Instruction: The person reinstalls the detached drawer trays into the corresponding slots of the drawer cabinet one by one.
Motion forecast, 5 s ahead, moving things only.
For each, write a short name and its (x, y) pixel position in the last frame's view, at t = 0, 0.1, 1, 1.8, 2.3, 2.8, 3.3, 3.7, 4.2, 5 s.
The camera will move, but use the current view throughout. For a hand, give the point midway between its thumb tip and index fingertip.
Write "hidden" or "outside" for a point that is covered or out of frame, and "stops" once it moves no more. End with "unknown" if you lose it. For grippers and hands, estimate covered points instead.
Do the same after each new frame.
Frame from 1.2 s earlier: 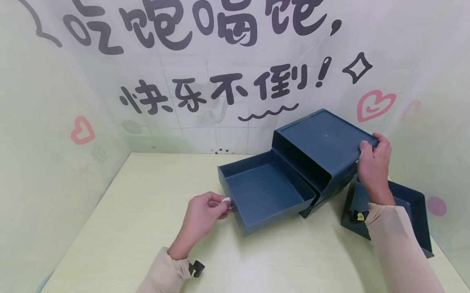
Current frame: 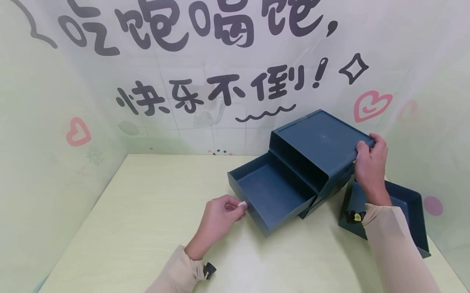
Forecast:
dark blue drawer tray with white pull tab: (270, 192) (271, 192) (276, 190) (277, 189) (279, 188) (282, 185) (284, 182) (286, 181) (288, 180) (291, 182)
left hand: (238, 208) (240, 207) (248, 200) (255, 199) (260, 197) (264, 192) (269, 188) (273, 185) (276, 183) (279, 183)

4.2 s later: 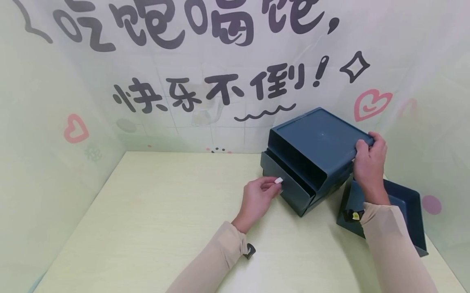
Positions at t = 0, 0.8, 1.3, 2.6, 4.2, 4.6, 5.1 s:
left hand: (274, 183) (277, 184) (278, 181) (268, 176) (261, 126) (266, 125) (271, 127)
right hand: (361, 136) (362, 140) (362, 139) (362, 139) (379, 159) (391, 184) unknown

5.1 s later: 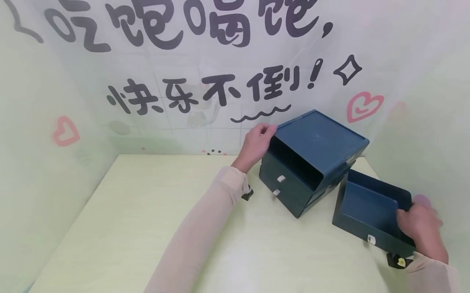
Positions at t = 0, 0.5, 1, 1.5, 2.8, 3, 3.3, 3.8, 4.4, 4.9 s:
dark blue drawer tray with white pull tab: (286, 179) (287, 180) (286, 183) (286, 188) (281, 202) stops
dark blue drawer cabinet: (313, 160) (312, 161) (309, 163) (303, 165) (289, 171) (289, 171) (289, 171) (289, 171) (289, 171) (280, 167)
dark blue drawer tray with white pull tab: (376, 212) (375, 212) (375, 213) (372, 213) (363, 211) (364, 210) (363, 210) (364, 210) (363, 209) (357, 204)
left hand: (268, 127) (267, 129) (263, 133) (259, 141) (247, 153) (249, 149) (250, 143) (254, 137) (252, 133) (241, 134)

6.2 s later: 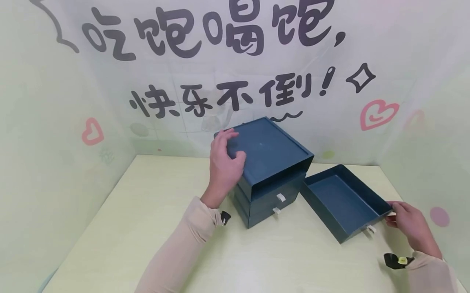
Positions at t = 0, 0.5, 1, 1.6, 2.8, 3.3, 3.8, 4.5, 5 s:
dark blue drawer cabinet: (264, 168) (256, 168) (257, 167) (255, 168) (252, 168) stops
dark blue drawer tray with white pull tab: (344, 202) (338, 197) (337, 198) (337, 198) (336, 197) (337, 197) (339, 195) (348, 186) (349, 179)
left hand: (231, 143) (227, 145) (218, 140) (208, 135) (206, 142) (206, 144) (208, 147) stops
right hand: (384, 203) (373, 197) (381, 202) (365, 216) (353, 222) (353, 219) (357, 214) (364, 210) (369, 205)

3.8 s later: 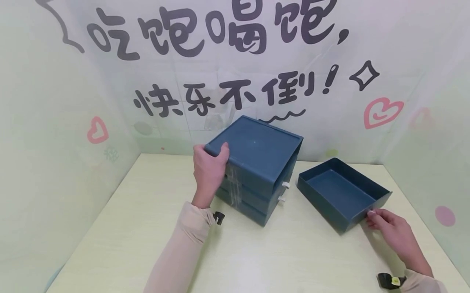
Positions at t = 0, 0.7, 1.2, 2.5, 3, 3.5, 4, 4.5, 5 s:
dark blue drawer tray with white pull tab: (342, 194) (351, 185) (352, 178) (343, 182) (337, 187) (333, 190) (326, 188) (321, 184) (317, 182)
right hand: (360, 213) (367, 209) (373, 203) (373, 207) (370, 207) (367, 206) (357, 202) (350, 197) (345, 193)

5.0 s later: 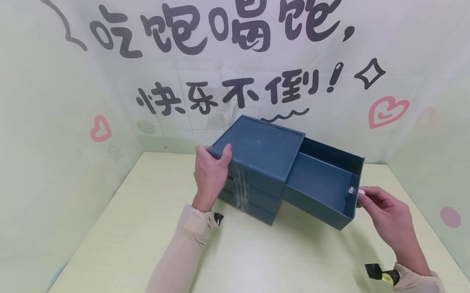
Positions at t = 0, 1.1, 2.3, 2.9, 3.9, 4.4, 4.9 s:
dark blue drawer tray with white pull tab: (321, 181) (312, 176) (307, 174) (304, 172) (298, 169) (296, 169) (294, 168)
right hand: (349, 194) (332, 184) (322, 178) (316, 175) (301, 170) (297, 169) (294, 169)

